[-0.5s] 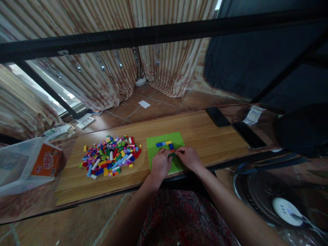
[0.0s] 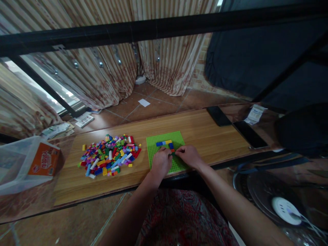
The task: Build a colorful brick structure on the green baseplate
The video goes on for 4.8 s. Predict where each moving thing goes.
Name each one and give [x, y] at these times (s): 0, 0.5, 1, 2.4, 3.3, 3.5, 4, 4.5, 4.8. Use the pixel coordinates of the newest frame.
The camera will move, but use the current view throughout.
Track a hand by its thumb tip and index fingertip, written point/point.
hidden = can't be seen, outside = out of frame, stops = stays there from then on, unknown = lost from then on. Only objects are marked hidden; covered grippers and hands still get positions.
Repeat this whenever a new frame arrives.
light blue square brick: hidden hidden hidden hidden hidden hidden hidden [131, 146] [136, 153]
gray brick: hidden hidden hidden hidden hidden hidden hidden [127, 147] [131, 155]
left hand: [170, 156]/[172, 157] [169, 156]/[171, 158] [164, 160]/[166, 152] [108, 182]/[113, 179] [110, 150]/[106, 147] [108, 151]/[106, 148] [109, 151]/[109, 145] [124, 148]/[129, 148] [130, 156]/[136, 156]
right hand: [176, 152]/[174, 154] [176, 153]/[174, 156] [177, 147]/[176, 151] [161, 140]/[159, 131] [163, 149]/[162, 141] [163, 148]/[162, 141] [163, 145]/[162, 140] [168, 140]/[165, 138] [149, 155]/[147, 146]

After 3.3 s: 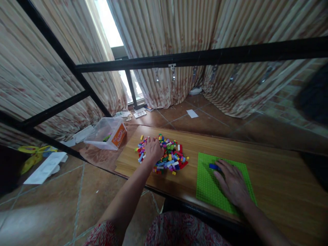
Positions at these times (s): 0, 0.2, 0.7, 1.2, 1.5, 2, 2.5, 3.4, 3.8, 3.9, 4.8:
light blue square brick: hidden hidden hidden [185, 155] [190, 165] [190, 201] [214, 203] [215, 194] [214, 192] [214, 191] [212, 188]
gray brick: hidden hidden hidden [183, 154] [187, 165] [190, 182] [194, 200] [211, 166] stops
left hand: [162, 147]/[159, 143] [161, 148]/[160, 144] [164, 149]/[165, 144] [181, 154]/[185, 156] [185, 165]/[191, 168] [191, 200]/[194, 204] [196, 195]/[196, 199] [212, 167]/[209, 164] [210, 165]/[211, 166] stops
right hand: [216, 174]/[215, 164] [216, 173]/[215, 164] [220, 171]/[216, 163] [229, 168]/[223, 163] [208, 176]/[208, 164] [190, 205]/[186, 199] [213, 205]/[211, 196] [219, 198]/[214, 191] [214, 193]/[210, 186] [215, 190]/[211, 184] [214, 171]/[212, 164]

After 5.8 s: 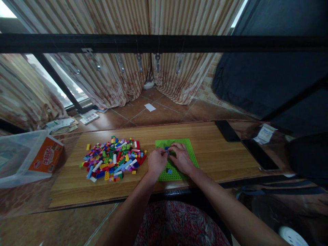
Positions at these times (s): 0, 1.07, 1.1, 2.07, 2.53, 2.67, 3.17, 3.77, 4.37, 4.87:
light blue square brick: [170, 172] [170, 172] [170, 172] [170, 172] [172, 171] [172, 171] [175, 170] [174, 160] stops
right hand: [170, 156]/[167, 151] [171, 155]/[168, 153] [171, 155]/[168, 153] [173, 157]/[167, 155] [173, 173]/[170, 170] [168, 175]/[167, 172] [176, 172]/[173, 168] [175, 163]/[172, 161] [184, 156]/[182, 155] [178, 158]/[182, 155]

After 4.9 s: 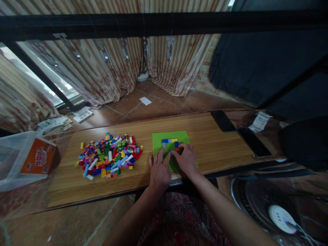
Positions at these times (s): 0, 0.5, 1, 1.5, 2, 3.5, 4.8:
dark blue brick: [97, 173] [97, 173] [97, 173] [97, 173] [97, 173] [103, 173] [166, 153]
left hand: [166, 167]/[170, 154] [166, 167]/[170, 154] [175, 166]/[175, 155] [174, 168]/[175, 157] [127, 186]/[131, 181] [106, 176]/[102, 173] [164, 156]/[165, 152]
right hand: [173, 151]/[178, 148] [172, 150]/[176, 150] [185, 143]/[182, 143] [182, 146]/[179, 146] stops

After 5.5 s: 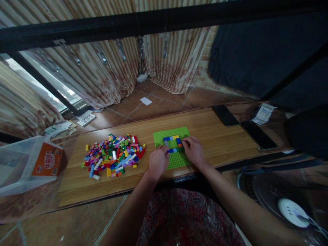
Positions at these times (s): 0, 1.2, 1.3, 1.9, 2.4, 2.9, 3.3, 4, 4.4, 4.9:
left hand: [167, 154]/[169, 152] [166, 156]/[169, 151] [164, 158]/[166, 149] [155, 177]/[159, 174] [155, 180]/[160, 176] [120, 170]/[122, 166] [104, 168]/[103, 165] [102, 183]/[102, 178] [98, 177]/[100, 172] [89, 171]/[90, 166]
right hand: [184, 142]/[181, 142] [174, 146]/[179, 138] [180, 141]/[183, 135] [155, 138]/[159, 128] [155, 142]/[159, 132] [155, 142]/[159, 132] [166, 131]/[163, 129] [190, 142]/[189, 139] [189, 145]/[188, 142] [188, 146]/[187, 142]

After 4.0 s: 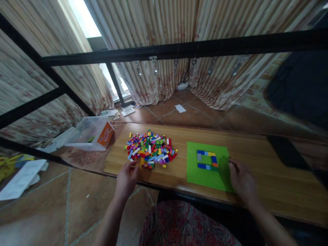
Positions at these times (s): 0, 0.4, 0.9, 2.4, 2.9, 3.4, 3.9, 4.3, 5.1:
small red-orange brick: hidden hidden hidden hidden [128, 144] [191, 159] [195, 158] [186, 160] [139, 147]
left hand: [139, 166]/[138, 163] [136, 160]/[138, 157] [130, 153]/[131, 149] [130, 147]/[133, 146] [135, 143]/[136, 142] [191, 162]/[191, 162] [197, 160]/[201, 160] [185, 162]/[188, 161] [139, 148]/[140, 145]

